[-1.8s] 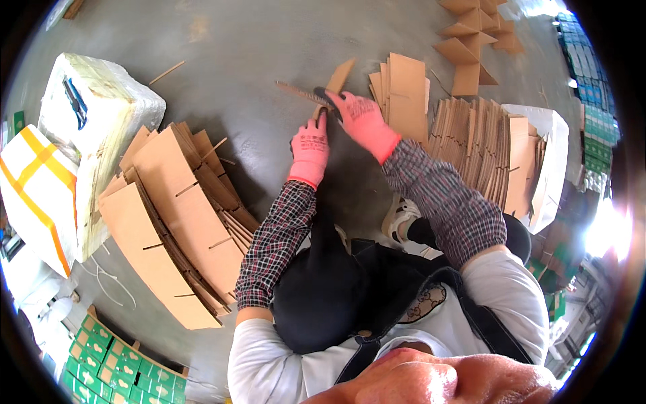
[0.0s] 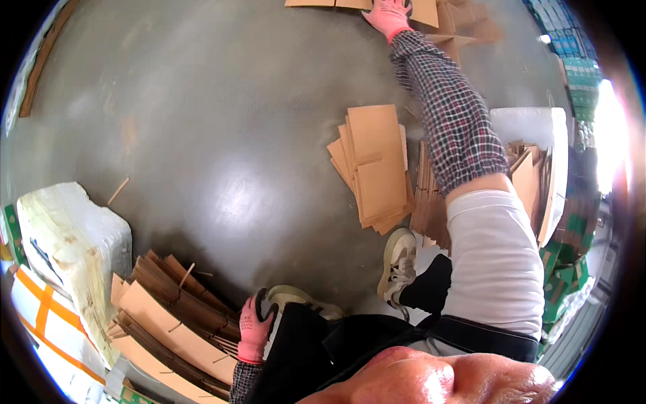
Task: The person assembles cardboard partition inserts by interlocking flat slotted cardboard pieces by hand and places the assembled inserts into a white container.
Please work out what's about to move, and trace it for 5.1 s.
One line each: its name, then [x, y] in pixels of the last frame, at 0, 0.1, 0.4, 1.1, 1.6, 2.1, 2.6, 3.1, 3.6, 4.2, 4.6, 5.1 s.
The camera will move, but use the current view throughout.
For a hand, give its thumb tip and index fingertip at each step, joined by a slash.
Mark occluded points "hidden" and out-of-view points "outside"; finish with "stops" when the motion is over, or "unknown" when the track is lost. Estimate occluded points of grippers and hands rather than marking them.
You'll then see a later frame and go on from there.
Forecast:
long slotted cardboard strip: [355, 4] [367, 4] [274, 142] [255, 214] [254, 210] [282, 211] [290, 214] [298, 224] hidden hidden hidden hidden
short slotted cardboard piece: hidden hidden [243, 89] [252, 197] [251, 193] [286, 197] [295, 196] [309, 201] hidden hidden hidden hidden
short slotted cardboard piece: [378, 160] [378, 160] [378, 160] [374, 148] [250, 268] [253, 258] [254, 264] [272, 249] hidden hidden hidden hidden
long slotted cardboard strip: [173, 372] [173, 372] [173, 372] [173, 372] [173, 372] [173, 372] [173, 372] [173, 372] [150, 354] [261, 218] [270, 199] [275, 228]
short slotted cardboard piece: hidden hidden hidden hidden [378, 164] [378, 164] [378, 164] [378, 164] [378, 164] [369, 147] [231, 241] [274, 227]
left hand: [275, 309]/[262, 290] [278, 309]/[265, 287] [267, 266]/[218, 243] [264, 255]/[244, 237] [265, 254]/[257, 245] [272, 266]/[259, 262] [288, 269]/[278, 268] [294, 272]/[281, 264] [192, 366]/[158, 372] [260, 257]/[242, 239] [262, 244]/[256, 223] [276, 279]/[242, 262]
right hand: [374, 12]/outside [373, 5]/outside [275, 115]/[266, 95] [387, 177]/[416, 159] [321, 286]/[297, 282] [308, 276]/[284, 273] [316, 291]/[291, 284] [328, 268]/[308, 264] [394, 97]/[411, 61] [382, 159]/[407, 142] [309, 257]/[285, 246] [339, 166]/[356, 127]

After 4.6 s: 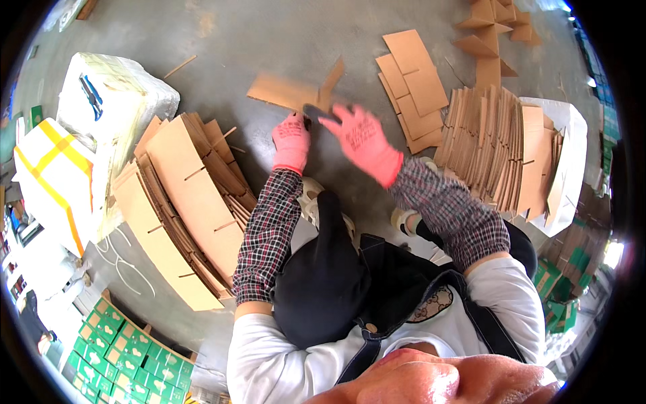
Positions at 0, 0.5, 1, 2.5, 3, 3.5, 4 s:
long slotted cardboard strip: [327, 89] [324, 112] [323, 92] [433, 10] [433, 10] hidden hidden
short slotted cardboard piece: [291, 95] [323, 111] [329, 77] [435, 18] [435, 18] hidden hidden
short slotted cardboard piece: [416, 71] [416, 71] [385, 54] hidden hidden hidden hidden
short slotted cardboard piece: hidden hidden [570, 197] [570, 197] [560, 201] [582, 193] [552, 160]
left hand: [307, 128]/[308, 108] [309, 161]/[286, 132] [308, 144]/[299, 128] [292, 174]/[296, 159] [224, 141]/[215, 116] [271, 209]/[257, 173] [295, 234]/[284, 186]
right hand: [353, 127]/[335, 112] [390, 78]/[409, 55] [394, 69]/[394, 48] [542, 117]/[555, 98] [564, 211]/[564, 207] [581, 209]/[584, 208] [553, 162]/[558, 152]

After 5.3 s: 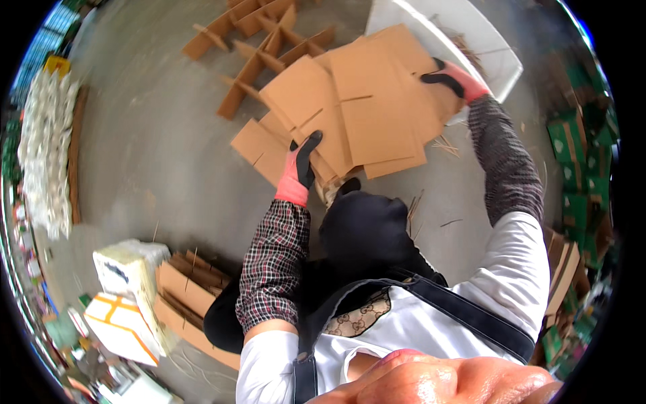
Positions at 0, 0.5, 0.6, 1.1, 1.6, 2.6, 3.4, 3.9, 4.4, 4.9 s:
bunch of short cardboard pieces: [348, 106] [247, 152] [250, 162] [252, 170] [250, 159] stops
long slotted cardboard strip: hidden hidden hidden hidden hidden [177, 323] [211, 197] [216, 183] [215, 190] [224, 197]
short slotted cardboard piece: hidden hidden hidden hidden hidden hidden [210, 168] [199, 206] [217, 199] [211, 187]
short slotted cardboard piece: hidden hidden hidden hidden hidden hidden [248, 138] [248, 138] [257, 131] [184, 228]
left hand: [315, 137]/[313, 129] [197, 194]/[204, 184] [206, 202]/[211, 195] [246, 194]/[244, 191] [253, 175]/[254, 173] [198, 333]/[189, 334] [219, 216]/[209, 212] [225, 217]/[220, 209] [232, 217]/[212, 209] [239, 238]/[231, 233]
right hand: [425, 77]/[417, 65] [275, 100]/[275, 86] [272, 121]/[273, 104] [283, 170]/[275, 145] [284, 122]/[285, 121] [274, 93]/[276, 75] [217, 168]/[213, 152] [221, 206]/[206, 202] [258, 124]/[265, 93] [203, 221]/[190, 221]

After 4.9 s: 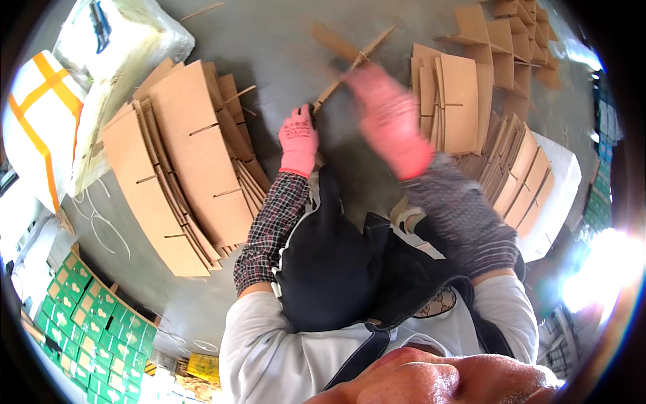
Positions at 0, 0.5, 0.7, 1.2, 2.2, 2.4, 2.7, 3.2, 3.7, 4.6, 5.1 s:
short slotted cardboard piece: [345, 48] [359, 57] [358, 54] hidden hidden hidden hidden hidden hidden hidden hidden
short slotted cardboard piece: [348, 81] [292, 90] [296, 100] hidden hidden hidden hidden hidden hidden hidden hidden
long slotted cardboard strip: hidden hidden hidden hidden [338, 72] [352, 62] [358, 58] [341, 92] [359, 69] [352, 63] [543, 39]
short slotted cardboard piece: [459, 103] [459, 103] [459, 103] [459, 103] [392, 56] [317, 68] [332, 66] [347, 84] [365, 58] [362, 57] hidden
short slotted cardboard piece: hidden hidden hidden hidden [456, 105] [456, 105] [456, 105] [449, 105] [456, 110] [306, 88] hidden
left hand: [310, 125]/[303, 110] [313, 122]/[303, 107] [296, 131]/[279, 110] [320, 162]/[302, 131] [323, 109]/[316, 87] [326, 107]/[329, 86] [325, 108]/[331, 87] [308, 149]/[300, 127] [325, 118]/[323, 100] [321, 117]/[314, 102] [325, 138]/[315, 114]
right hand: [365, 98]/[352, 77] [314, 95]/[304, 80] [329, 97]/[323, 89] [456, 73]/[469, 63] [398, 84]/[413, 57] [362, 99]/[348, 72] [352, 87]/[343, 64] [453, 105]/[480, 103] [467, 106]/[483, 104] [330, 104]/[320, 84] [510, 43]/[535, 38]

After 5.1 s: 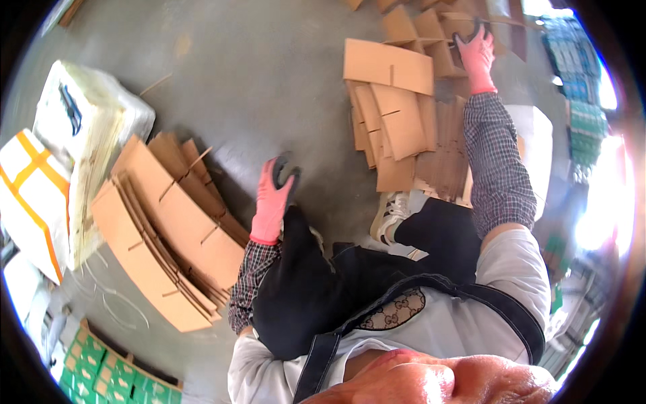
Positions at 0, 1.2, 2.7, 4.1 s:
long slotted cardboard strip: hidden [294, 132] [296, 106] hidden
short slotted cardboard piece: [389, 67] [312, 104] [298, 95] hidden
short slotted cardboard piece: hidden [389, 115] [398, 48] hidden
short slotted cardboard piece: hidden hidden [392, 108] [408, 105]
left hand: [290, 172]/[278, 152] [287, 142]/[278, 123] [282, 158]/[274, 143] [193, 225]/[173, 215]
right hand: [452, 38]/[475, 24] [339, 122]/[347, 96] [411, 83]/[425, 67] [414, 114]/[430, 105]

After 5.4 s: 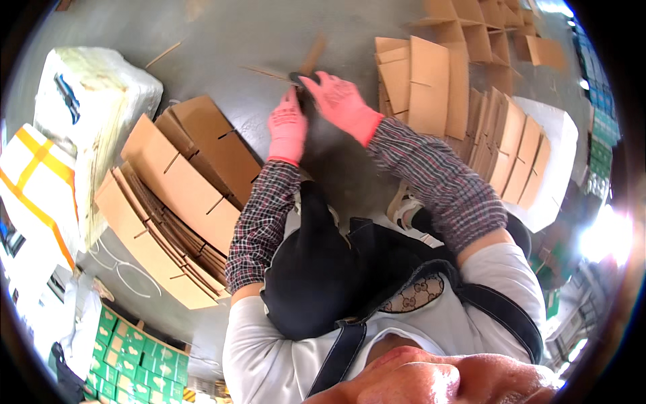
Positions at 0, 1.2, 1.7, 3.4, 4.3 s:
long slotted cardboard strip: [310, 63] [309, 81] [309, 88] hidden hidden
short slotted cardboard piece: [283, 78] [318, 58] [320, 65] hidden hidden
short slotted cardboard piece: [429, 86] [436, 75] [273, 132] hidden hidden
long slotted cardboard strip: hidden hidden hidden [287, 86] [305, 70]
short slotted cardboard piece: hidden hidden [429, 116] [312, 57] [289, 98]
left hand: [298, 109]/[293, 90] [296, 139]/[288, 118] [296, 142]/[287, 127] [281, 122]/[270, 100] [298, 126]/[291, 106]
right hand: [319, 96]/[301, 77] [458, 73]/[462, 64] [323, 151]/[301, 138] [338, 85]/[335, 63] [309, 111]/[294, 86]

